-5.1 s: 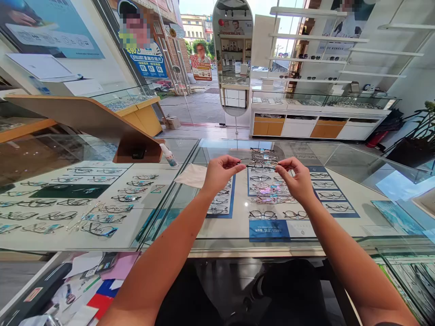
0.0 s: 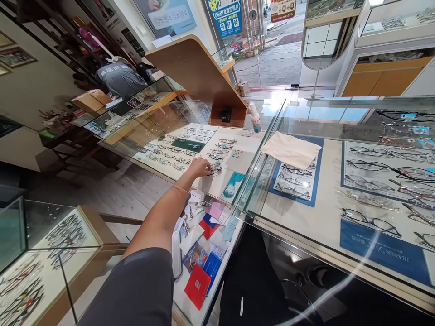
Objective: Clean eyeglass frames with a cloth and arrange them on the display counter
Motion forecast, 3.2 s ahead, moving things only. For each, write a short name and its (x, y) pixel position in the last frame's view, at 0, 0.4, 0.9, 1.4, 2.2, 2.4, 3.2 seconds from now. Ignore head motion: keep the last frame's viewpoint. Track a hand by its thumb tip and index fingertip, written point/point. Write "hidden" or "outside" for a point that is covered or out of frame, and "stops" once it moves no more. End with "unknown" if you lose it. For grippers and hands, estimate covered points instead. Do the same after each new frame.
dark eyeglass frames with blue tags: (214, 168) (213, 174) (205, 210) (251, 239) (369, 183) (372, 186) (361, 178)
left hand: (210, 173)/(209, 171) (210, 176)/(208, 176) (202, 212)/(198, 213) (216, 235)/(225, 221) (347, 184)/(344, 182) (346, 191)/(342, 184) (357, 176)/(343, 174)

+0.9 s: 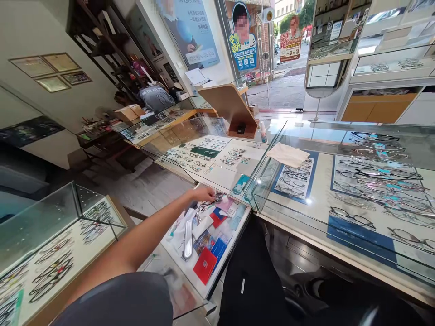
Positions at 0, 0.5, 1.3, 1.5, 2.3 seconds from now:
dark eyeglass frames with blue tags: (219, 197) (252, 201) (332, 173) (332, 175) (328, 170)
left hand: (214, 201)/(211, 202) (230, 202)/(236, 196) (322, 176)/(320, 174) (321, 180)/(319, 176) (327, 169)/(321, 170)

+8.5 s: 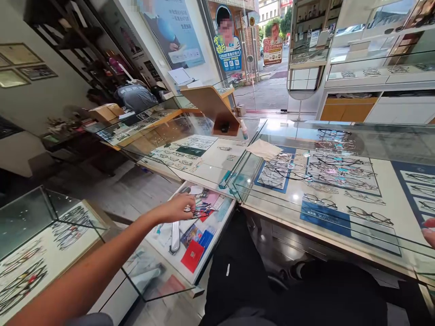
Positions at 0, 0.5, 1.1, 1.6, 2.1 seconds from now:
bunch of dark eyeglass frames: (202, 209) (264, 152) (298, 138) (296, 146) (290, 144)
left hand: (192, 214)/(192, 215) (252, 158)/(251, 157) (293, 141)/(292, 141) (292, 149)/(291, 146) (292, 139)/(289, 140)

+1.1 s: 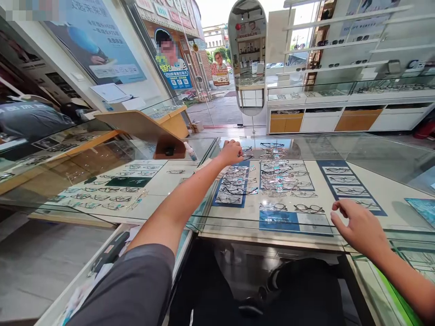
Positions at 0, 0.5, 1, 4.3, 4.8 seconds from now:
bunch of dark eyeglass frames: (246, 154) (246, 161) (241, 160) stops
thin light metal eyeglass frames: (177, 171) (177, 171) (177, 171) (157, 200) (121, 239)
left hand: (241, 158)/(241, 158) (242, 165)/(240, 163) (240, 156)/(239, 157) (154, 214)/(155, 211) (117, 253)/(121, 260)

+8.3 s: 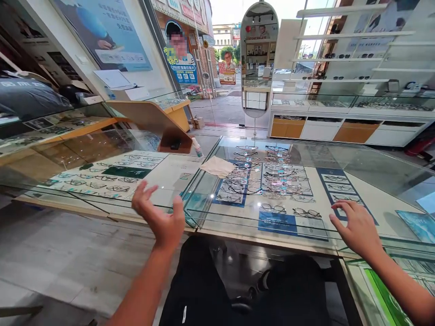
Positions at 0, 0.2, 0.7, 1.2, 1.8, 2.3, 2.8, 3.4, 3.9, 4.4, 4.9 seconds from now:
reddish metal eyeglass frames with tag: hidden hidden (287, 186) (290, 188) (284, 181) (283, 154) (252, 141) (257, 144) (255, 143) (255, 146) (250, 150)
left hand: (182, 196)/(165, 185) (267, 192)/(267, 188) (287, 188)/(284, 192) (289, 192)/(285, 194) (285, 186)/(282, 189) (280, 157)/(274, 161) (251, 142)/(250, 147) (257, 149)/(254, 152) (254, 147)/(251, 151) (255, 148)/(253, 152) (248, 142)/(246, 146)
right hand: (332, 214)/(333, 209) (333, 213)/(334, 209) (333, 212)/(333, 209) (333, 211)/(333, 209) (333, 211)/(333, 209) (325, 199)/(328, 201) (253, 152)/(257, 147) (258, 150)/(260, 156) (271, 146)/(273, 146) (267, 152)/(263, 149) (266, 154)/(264, 154)

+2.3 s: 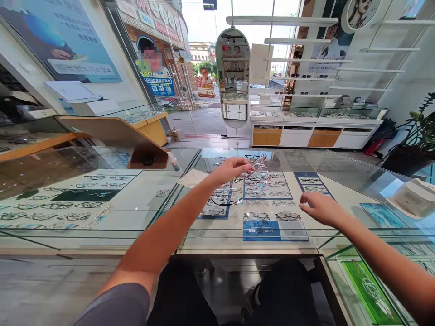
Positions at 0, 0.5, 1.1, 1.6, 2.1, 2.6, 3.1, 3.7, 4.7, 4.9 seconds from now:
reddish metal eyeglass frames with tag: (256, 164) (228, 153) (232, 156) (231, 155) (231, 158) (227, 162) (233, 160) (236, 161) (246, 157) (245, 158)
left hand: (253, 167)/(250, 170) (226, 155)/(226, 159) (233, 161)/(231, 164) (230, 160)/(229, 163) (231, 160)/(230, 164) (224, 155)/(223, 158) (232, 162)/(230, 166) (226, 157)/(227, 160) (179, 160)/(177, 159) (185, 155)/(183, 158)
right hand: (299, 200)/(302, 202) (229, 164)/(234, 159) (234, 162)/(237, 167) (245, 157)/(248, 156) (242, 163)/(238, 160) (243, 165)/(241, 165) (231, 169)/(230, 161) (233, 169)/(232, 165) (240, 165)/(239, 164) (240, 164)/(239, 163)

